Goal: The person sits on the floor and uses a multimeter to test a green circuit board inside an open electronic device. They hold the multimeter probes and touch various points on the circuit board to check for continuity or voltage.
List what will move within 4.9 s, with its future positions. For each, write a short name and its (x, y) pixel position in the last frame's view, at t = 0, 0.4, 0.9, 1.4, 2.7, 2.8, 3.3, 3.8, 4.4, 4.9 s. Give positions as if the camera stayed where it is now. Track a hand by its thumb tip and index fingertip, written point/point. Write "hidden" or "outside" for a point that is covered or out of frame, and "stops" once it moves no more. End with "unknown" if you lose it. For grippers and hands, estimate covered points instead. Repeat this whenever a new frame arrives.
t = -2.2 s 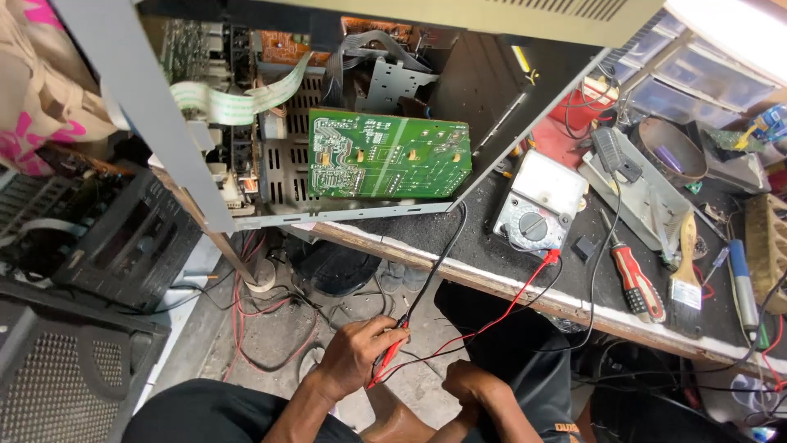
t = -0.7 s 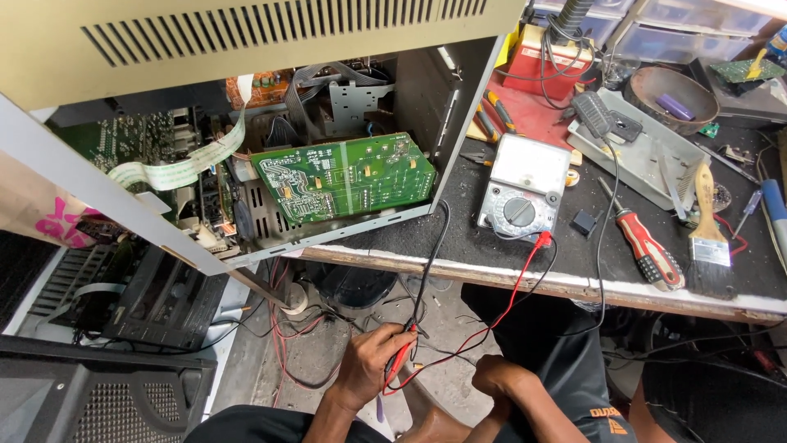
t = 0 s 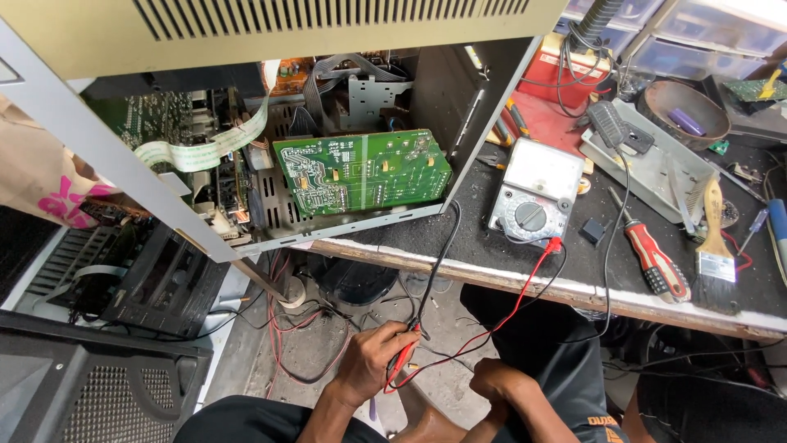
black multimeter probe: (403, 338) (406, 336) (403, 339) (399, 342) (393, 335) (394, 332) (392, 335) (390, 337) (387, 345) (391, 351)
left hand: (413, 342)/(417, 332) (413, 344)/(419, 332) (413, 342)/(417, 332) (399, 340)/(412, 335) (389, 336)/(405, 332) (399, 341)/(404, 335) (400, 343)/(404, 336) (397, 341)/(405, 333) (399, 346)/(402, 335) (400, 356)/(404, 345)

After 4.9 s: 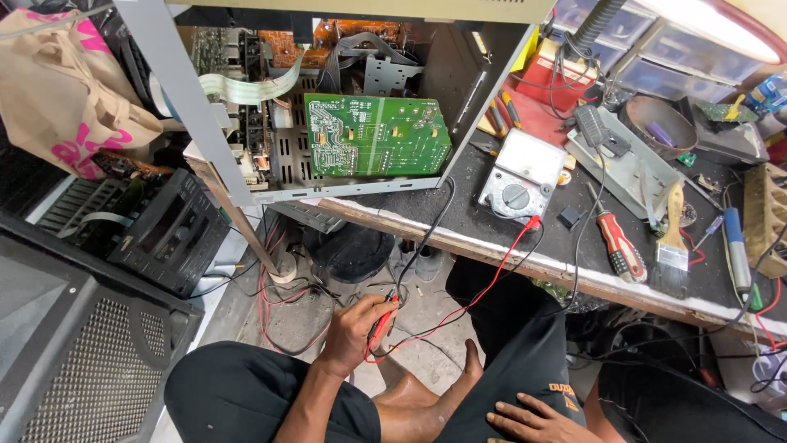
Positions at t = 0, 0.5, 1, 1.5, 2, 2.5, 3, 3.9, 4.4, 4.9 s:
right hand: outside/(489, 417) outside/(480, 435) outside/(505, 401) outside/(565, 383) outside/(567, 389) outside/(529, 398) stops

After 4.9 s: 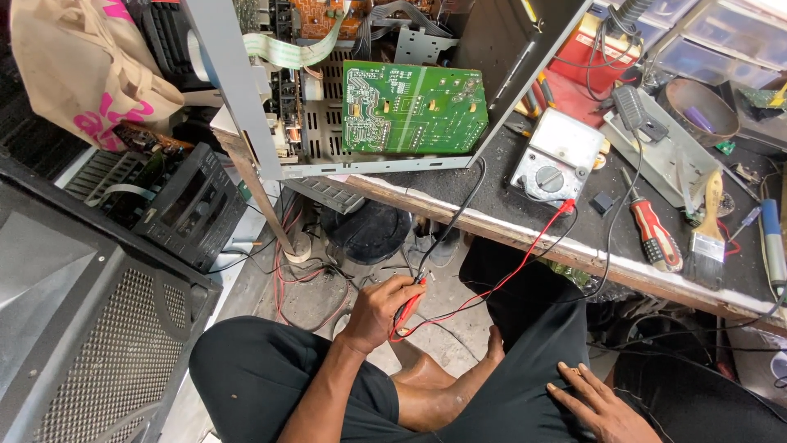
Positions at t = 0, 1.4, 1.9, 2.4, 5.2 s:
red multimeter probe: (411, 305) (337, 221) (332, 211) (331, 214) (323, 204)
black multimeter probe: (408, 292) (330, 209) (327, 195) (327, 198) (317, 190)
left hand: (419, 297)/(424, 284) (354, 213)/(348, 199) (350, 199)/(347, 188) (348, 205)/(344, 191) (337, 205)/(331, 189)

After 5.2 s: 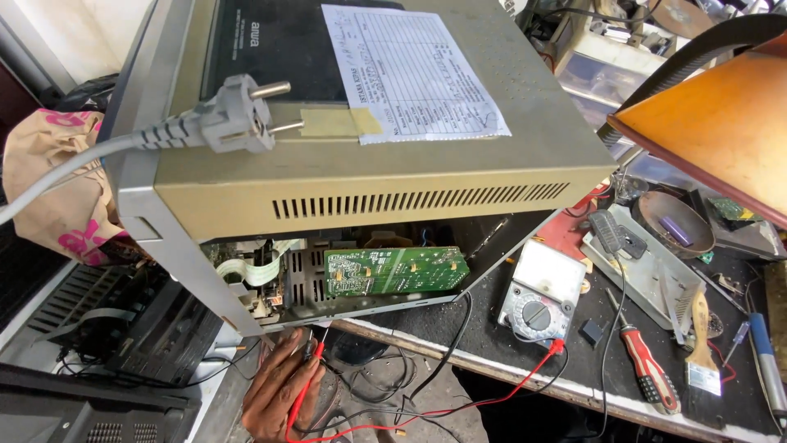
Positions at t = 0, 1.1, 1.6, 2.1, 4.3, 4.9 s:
red multimeter probe: (310, 373) (313, 365) (311, 366) (362, 425) hidden outside
black multimeter probe: (304, 357) (308, 351) (305, 354) (356, 406) (320, 361) (317, 355)
left hand: (325, 370)/(319, 356) (325, 361)/(323, 350) (325, 359)/(322, 348) (379, 417)/(373, 394) (333, 363)/(327, 339) (332, 349)/(323, 327)

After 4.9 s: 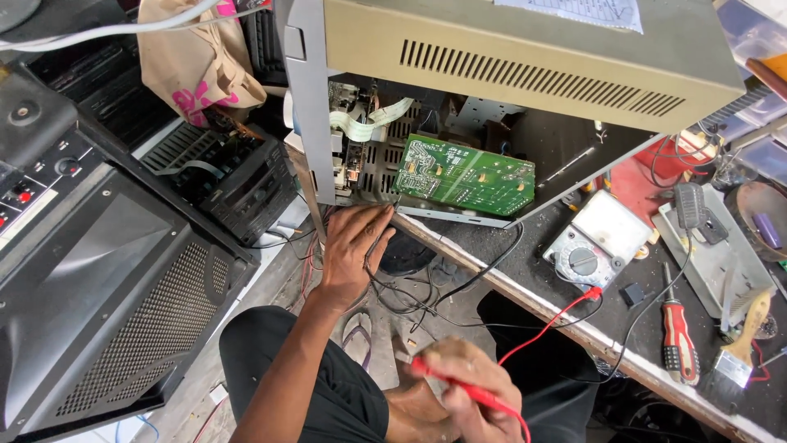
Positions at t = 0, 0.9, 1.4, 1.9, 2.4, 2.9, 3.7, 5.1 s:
red multimeter probe: (457, 384) (474, 304) (474, 305) (476, 304) (478, 302) (479, 300) (482, 293) (517, 295)
left hand: (394, 230)/(393, 207) (396, 221)/(391, 200) (396, 220)/(390, 200) (395, 218)/(390, 200) (395, 214)/(390, 196) stops
right hand: (446, 398)/(427, 366) (467, 297)/(462, 276) (466, 296)/(462, 275) (467, 297)/(465, 277) (467, 296)/(467, 276) (468, 294)/(468, 277) (470, 291)/(475, 281) (507, 288)/(506, 274)

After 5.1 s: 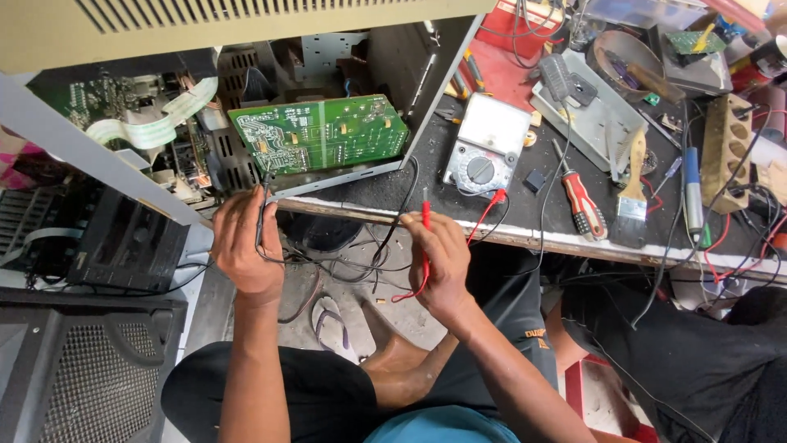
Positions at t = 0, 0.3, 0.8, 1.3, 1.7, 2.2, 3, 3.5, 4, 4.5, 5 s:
red multimeter probe: (425, 234) (503, 185) (498, 181) (500, 179) (496, 185) (431, 221) (292, 227) (285, 220) (279, 220) (281, 200) (268, 199)
round multimeter selector dial: (480, 171) (480, 171) (479, 171) (477, 174) (460, 182) stops
right hand: (414, 231)/(408, 219) (465, 181)/(492, 165) (474, 177)/(483, 168) (483, 174)/(477, 171) (484, 181)/(480, 169) (426, 221)/(420, 197) (286, 232)/(276, 213) (283, 227)/(276, 221) (279, 233)/(269, 219) (281, 219)/(270, 204) (273, 216)/(257, 200)

